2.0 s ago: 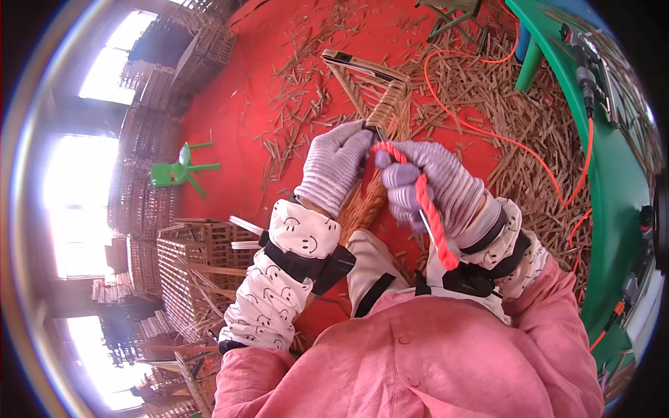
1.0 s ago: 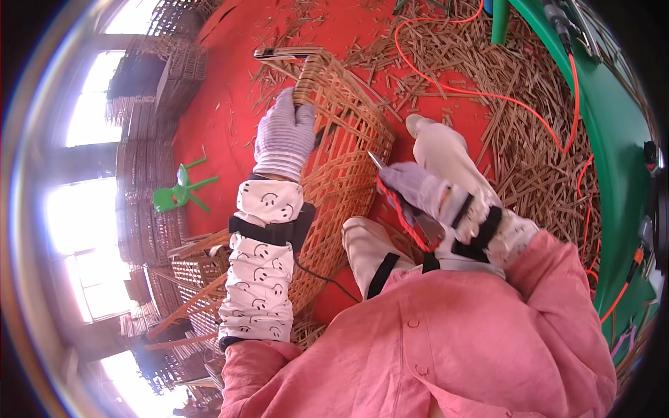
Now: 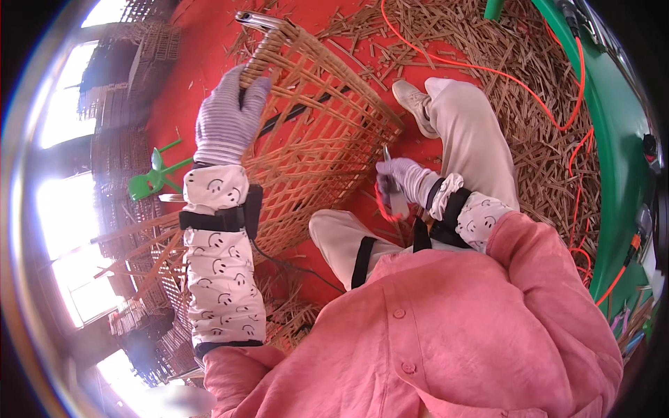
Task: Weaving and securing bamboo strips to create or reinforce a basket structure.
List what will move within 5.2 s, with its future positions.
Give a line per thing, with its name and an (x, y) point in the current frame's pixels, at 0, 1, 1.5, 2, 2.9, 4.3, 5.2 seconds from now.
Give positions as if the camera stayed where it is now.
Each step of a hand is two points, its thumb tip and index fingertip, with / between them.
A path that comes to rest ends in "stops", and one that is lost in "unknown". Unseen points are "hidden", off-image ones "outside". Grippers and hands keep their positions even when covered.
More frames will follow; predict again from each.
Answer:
woven bamboo basket with black frame: (298, 152) (286, 157) (280, 175) (250, 192) (259, 205) (277, 220) (266, 238)
red-handled scissors: (391, 190) (411, 150) hidden hidden hidden hidden hidden
left hand: (267, 81)/(248, 70) (277, 86)/(262, 69) (307, 99)/(284, 88) (227, 212)/(211, 193) (150, 120)/(161, 90) (348, 150)/(319, 153) (341, 175)/(313, 180)
right hand: (378, 165)/(380, 174) (412, 150)/(413, 160) unknown

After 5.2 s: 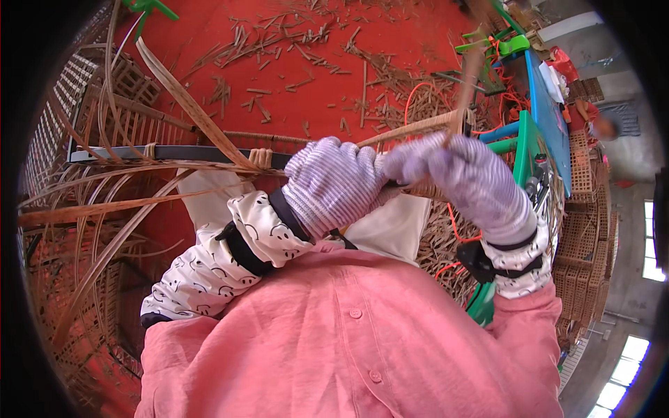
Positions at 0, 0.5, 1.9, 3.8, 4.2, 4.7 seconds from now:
woven bamboo basket with black frame: (277, 167) (247, 171) (282, 170) (326, 180) (333, 171) (280, 149)
left hand: (390, 188)/(368, 172) (378, 212)/(359, 209) (376, 197)/(391, 178) (427, 123)/(431, 109) (410, 103)/(405, 89) (378, 177)/(373, 146)
right hand: (441, 147)/(407, 161) (385, 201)/(390, 232) (387, 100)/(386, 117) (387, 167)/(400, 141) (388, 160)/(396, 138) (388, 156)/(388, 134)

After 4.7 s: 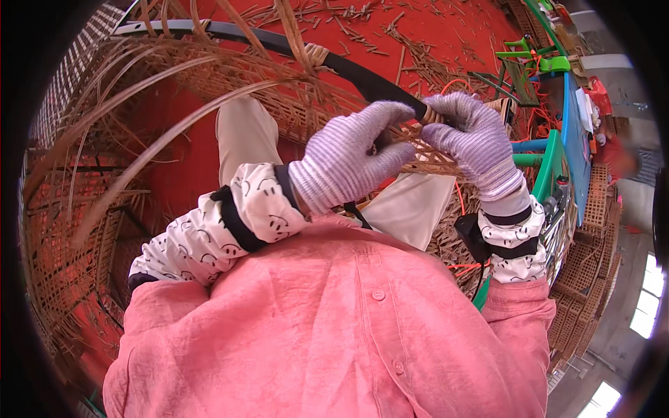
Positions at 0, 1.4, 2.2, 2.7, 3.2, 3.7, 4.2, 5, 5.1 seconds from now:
woven bamboo basket with black frame: (303, 104) (280, 93) (265, 94) (321, 132) (366, 135) (365, 117) (328, 121) (324, 136) (324, 136)
gray pneumatic staple gun: hidden hidden hidden hidden (507, 319) (517, 312) (567, 245) (489, 145) (489, 144)
left hand: (406, 150)/(405, 117) (401, 113)/(395, 89) (412, 128)/(408, 151) (385, 117)/(390, 111) (349, 79)/(341, 81) (352, 79)/(341, 81) (382, 84)/(375, 84) (404, 88)/(397, 93) (405, 89)/(398, 94)
right hand: (421, 130)/(423, 109) (411, 128)/(416, 111) (391, 141)/(409, 121) (396, 144)/(422, 125) (537, 329)/(536, 327) (496, 316)/(506, 311) (563, 270)/(565, 255) (501, 246)/(504, 230) (503, 244)/(506, 227)

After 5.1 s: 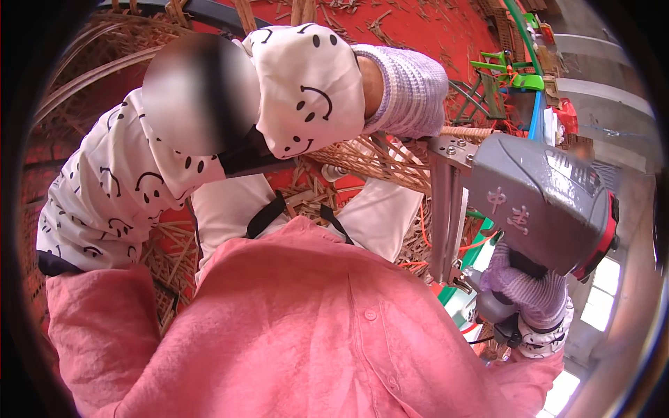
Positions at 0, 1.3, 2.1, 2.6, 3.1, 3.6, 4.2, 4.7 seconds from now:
woven bamboo basket with black frame: (334, 155) (366, 134) (329, 109) (354, 126) (381, 115) (378, 132) (286, 70) (284, 67)
gray pneumatic staple gun: (517, 219) (483, 289) (475, 302) stops
small pink-handled cutters: hidden hidden hidden (389, 377) (473, 333) (481, 171) (443, 156) (439, 151)
left hand: (428, 125)/(417, 125) (355, 114)/(387, 90) (362, 3)/(345, 19) (380, 31)/(364, 42) (375, 113)/(411, 94) (383, 111)/(429, 114) (384, 108)/(432, 118) (388, 99)/(448, 99)
right hand: (493, 273)/(496, 259) (468, 288)/(472, 290) (415, 358)/(417, 362) (395, 372)/(392, 373) (485, 336)/(478, 332) (459, 195)/(489, 154) (435, 192)/(450, 135) (429, 177)/(450, 145)

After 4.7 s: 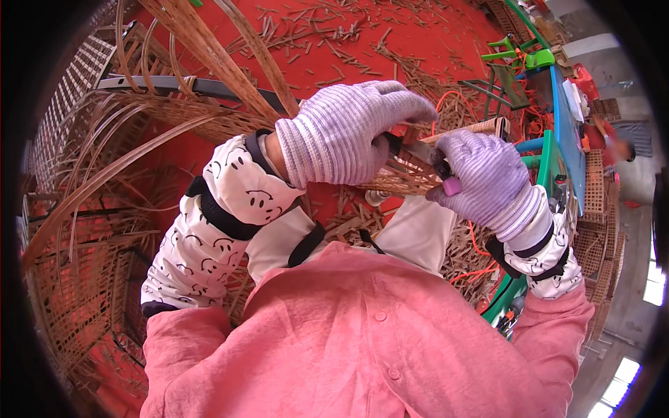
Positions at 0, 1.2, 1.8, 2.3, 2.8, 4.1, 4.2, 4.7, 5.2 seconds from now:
woven bamboo basket with black frame: (272, 131) (309, 154) (327, 160) (357, 151) (340, 144) (371, 166) (344, 150) (333, 163) (297, 158)
left hand: (369, 132)/(425, 115) (382, 138)/(416, 106) (379, 139)/(379, 107) (469, 153)/(475, 132) (365, 153)/(365, 113) (448, 171)/(428, 129) (452, 179)/(433, 136) (456, 193)/(436, 157) (452, 191)/(470, 165)
right hand: (434, 193)/(447, 157) (530, 275)/(546, 269) (434, 180)/(447, 153) (495, 162)/(494, 152) (486, 166)/(489, 158) (561, 154)/(545, 185) (558, 156)/(548, 198) (581, 152)/(575, 207) (519, 84)/(519, 117)

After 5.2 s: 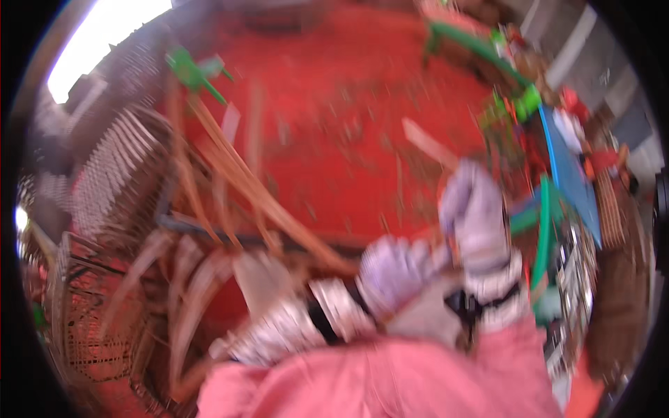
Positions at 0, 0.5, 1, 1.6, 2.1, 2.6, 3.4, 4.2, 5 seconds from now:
woven bamboo basket with black frame: (308, 261) (299, 267) (306, 250) (304, 252) (314, 258) (316, 264) (352, 280) (314, 263) (313, 276)
left hand: (434, 273)/(444, 248) (435, 272)/(431, 258) (424, 264)/(420, 254) (381, 274)/(391, 258) (388, 280)/(391, 273) (410, 290)/(414, 276) (425, 216)/(421, 201) (383, 286)/(388, 280) (413, 290)/(410, 281)
right hand: (470, 165)/(474, 196) (449, 231)/(453, 213) (434, 264)/(438, 247) (413, 253)/(411, 239) (418, 261)/(415, 241) (420, 261)/(405, 237) (410, 271)/(416, 244) (412, 267)/(407, 247) (407, 272)/(393, 241)

